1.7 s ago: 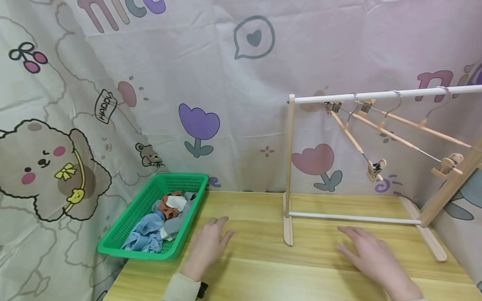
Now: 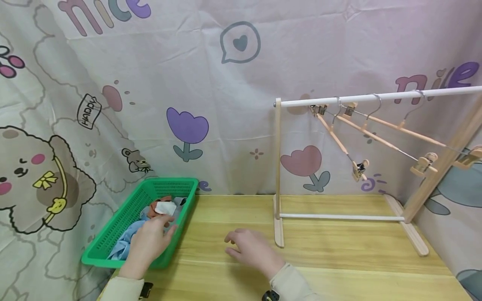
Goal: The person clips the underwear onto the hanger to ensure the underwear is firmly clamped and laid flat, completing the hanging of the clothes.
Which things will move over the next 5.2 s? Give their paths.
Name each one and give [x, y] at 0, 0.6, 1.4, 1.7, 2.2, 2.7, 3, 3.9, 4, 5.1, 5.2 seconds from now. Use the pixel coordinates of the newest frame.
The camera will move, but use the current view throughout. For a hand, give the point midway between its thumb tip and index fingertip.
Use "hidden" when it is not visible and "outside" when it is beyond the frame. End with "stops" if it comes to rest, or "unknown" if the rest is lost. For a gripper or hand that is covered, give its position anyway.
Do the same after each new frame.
rust-orange underwear with white waistband: [161, 207] [161, 207] [168, 206] [169, 206] [169, 206] [164, 206] [160, 207] [182, 190] [189, 189] [237, 248] [237, 248]
left hand: [170, 227] [158, 217] [158, 208] [157, 213] [158, 221] [152, 214] [150, 200] [161, 168] [164, 167] [210, 233] [212, 233]
right hand: [220, 251] [213, 255] [217, 256] [218, 257] [219, 256] [220, 254] [222, 254] [219, 242] [218, 238] [261, 251] [263, 252]

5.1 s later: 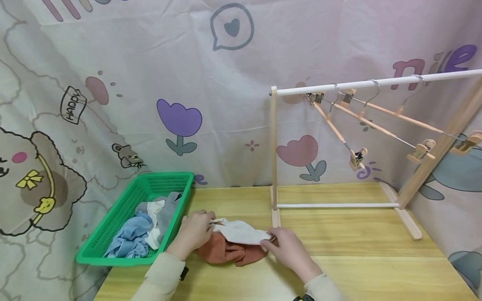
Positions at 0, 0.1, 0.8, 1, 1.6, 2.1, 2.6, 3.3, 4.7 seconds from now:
rust-orange underwear with white waistband: [234, 242] [234, 242] [237, 239] [242, 228] [236, 240] [237, 243] [235, 243] [233, 243] [239, 254]
left hand: [206, 227] [209, 228] [210, 207] [208, 190] [191, 224] [211, 237] [202, 229] [208, 239] [223, 219]
right hand: [258, 244] [260, 245] [274, 236] [277, 222] [237, 285] [264, 272] [262, 268] [260, 270] [263, 296]

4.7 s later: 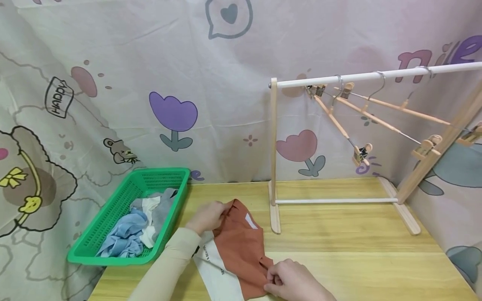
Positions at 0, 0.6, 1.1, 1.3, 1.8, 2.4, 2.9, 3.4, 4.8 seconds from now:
rust-orange underwear with white waistband: [236, 253] [236, 252] [238, 252] [241, 250] [233, 254] [240, 252] [220, 250] [226, 258] [239, 258]
left hand: [220, 216] [218, 216] [216, 220] [211, 223] unknown
right hand: [262, 295] [263, 273] [269, 257] [270, 246] [263, 231] [247, 293] [237, 272] [256, 278] [277, 280]

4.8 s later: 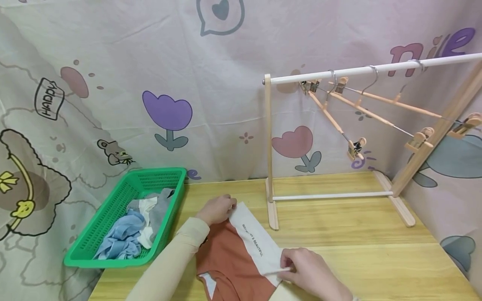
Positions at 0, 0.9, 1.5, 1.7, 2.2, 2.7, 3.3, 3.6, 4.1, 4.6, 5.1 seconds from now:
rust-orange underwear with white waistband: [237, 255] [242, 254] [255, 238] [246, 221] [224, 234] [244, 248] [238, 241] [238, 239] [237, 238] [233, 242] [231, 244]
left hand: [229, 210] [228, 203] [205, 191] [184, 188] [202, 171] [223, 212] [210, 221] [196, 257] [197, 251] [186, 247] [204, 247]
right hand: [276, 276] [283, 266] [293, 236] [299, 233] [265, 255] [277, 266] [247, 298] outside [221, 298] outside [250, 287]

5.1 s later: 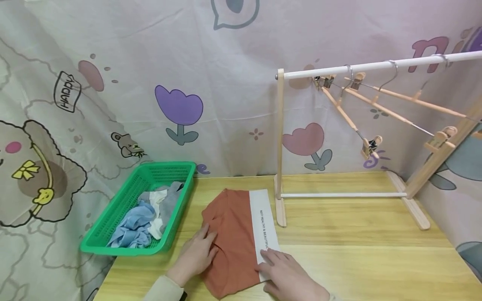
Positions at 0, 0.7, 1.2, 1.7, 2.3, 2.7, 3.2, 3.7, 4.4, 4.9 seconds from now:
rust-orange underwear with white waistband: [238, 240] [236, 241] [236, 254] stops
wooden clip hanger: [341, 111] [341, 111] [341, 111] [341, 111] [341, 111] [346, 107] [345, 109] [341, 110] [344, 96] [355, 100]
left hand: [211, 241] [195, 215] [246, 219] [247, 224] [244, 226] [245, 223] [253, 216] [254, 222] stops

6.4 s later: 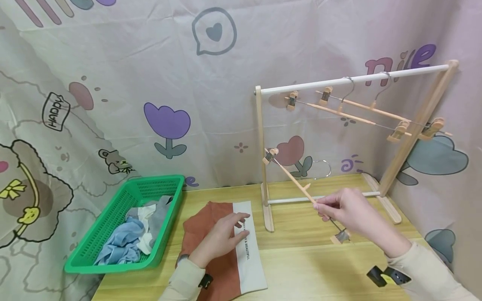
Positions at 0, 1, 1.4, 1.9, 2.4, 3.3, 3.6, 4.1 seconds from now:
rust-orange underwear with white waistband: [225, 259] [225, 259] [225, 259] [225, 259] [225, 259] [231, 253] [220, 239] [220, 245]
wooden clip hanger: [304, 191] [270, 231] [263, 232] stops
left hand: [245, 227] [238, 201] [241, 200] [246, 202] [249, 203] [248, 210] [254, 250] [259, 285]
right hand: [312, 213] [275, 254] [263, 253] [261, 252] [261, 250] [263, 251] [273, 261] [273, 275]

